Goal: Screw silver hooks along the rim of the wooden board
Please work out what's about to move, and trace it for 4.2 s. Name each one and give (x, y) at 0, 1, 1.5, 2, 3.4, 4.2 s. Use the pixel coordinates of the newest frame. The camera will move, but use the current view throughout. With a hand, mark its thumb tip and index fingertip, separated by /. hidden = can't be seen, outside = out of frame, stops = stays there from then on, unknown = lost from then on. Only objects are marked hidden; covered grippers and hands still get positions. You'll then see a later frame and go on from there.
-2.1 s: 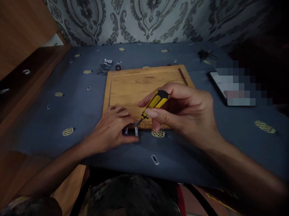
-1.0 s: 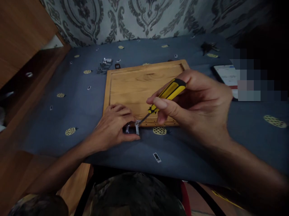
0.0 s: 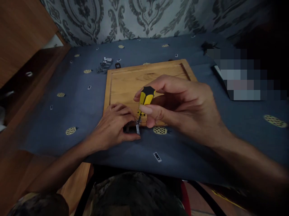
yellow and black screwdriver: (144, 102) (138, 102) (154, 91) (152, 96) (148, 105) (161, 92)
right hand: (134, 113)/(143, 104) (126, 112)/(134, 103) (131, 96)/(164, 88) (126, 96)/(165, 94) (135, 103)/(151, 106) (140, 92)/(170, 95)

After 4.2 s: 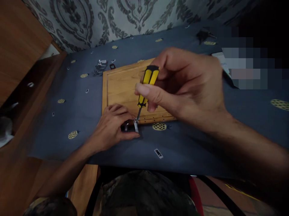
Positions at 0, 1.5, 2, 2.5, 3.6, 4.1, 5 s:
yellow and black screwdriver: (147, 88) hidden hidden (175, 88) (157, 102) (142, 99) (146, 95)

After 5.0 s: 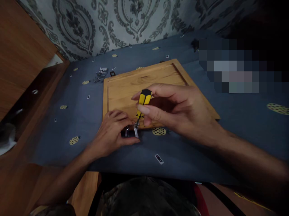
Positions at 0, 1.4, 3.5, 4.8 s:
yellow and black screwdriver: (143, 104) (149, 106) (143, 108) (149, 106)
right hand: (127, 116)/(144, 114) (132, 115)/(154, 111) (134, 117)/(145, 118) (130, 116)/(151, 114)

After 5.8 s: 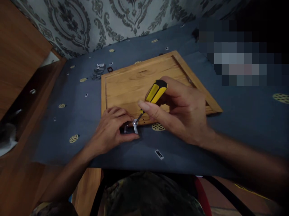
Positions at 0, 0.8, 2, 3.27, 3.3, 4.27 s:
yellow and black screwdriver: (151, 98) (146, 101) (149, 98) (155, 95) (153, 96) hidden
right hand: (130, 105)/(158, 109) (127, 112)/(143, 112) (130, 105)/(150, 109) (131, 104)/(159, 107) (130, 106)/(157, 108) unknown

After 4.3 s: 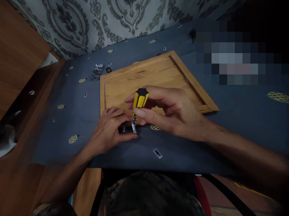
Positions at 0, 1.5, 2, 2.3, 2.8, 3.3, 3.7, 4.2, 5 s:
yellow and black screwdriver: hidden (142, 102) (140, 106) (160, 90) (144, 100) (144, 99) (141, 102) (142, 104) (146, 100)

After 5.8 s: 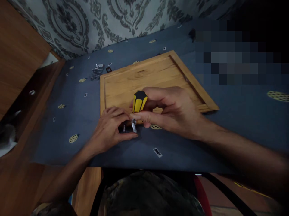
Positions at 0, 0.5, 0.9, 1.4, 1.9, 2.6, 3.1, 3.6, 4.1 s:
yellow and black screwdriver: (138, 104) (156, 88) (144, 98) (141, 102) (136, 108) (147, 98) (149, 100) (143, 101) (136, 103)
right hand: (126, 117)/(139, 116) (133, 98)/(155, 101) (128, 108)/(147, 109) (125, 115)/(138, 111) (121, 121)/(138, 119) (132, 106)/(136, 105) (132, 110)/(140, 116) unknown

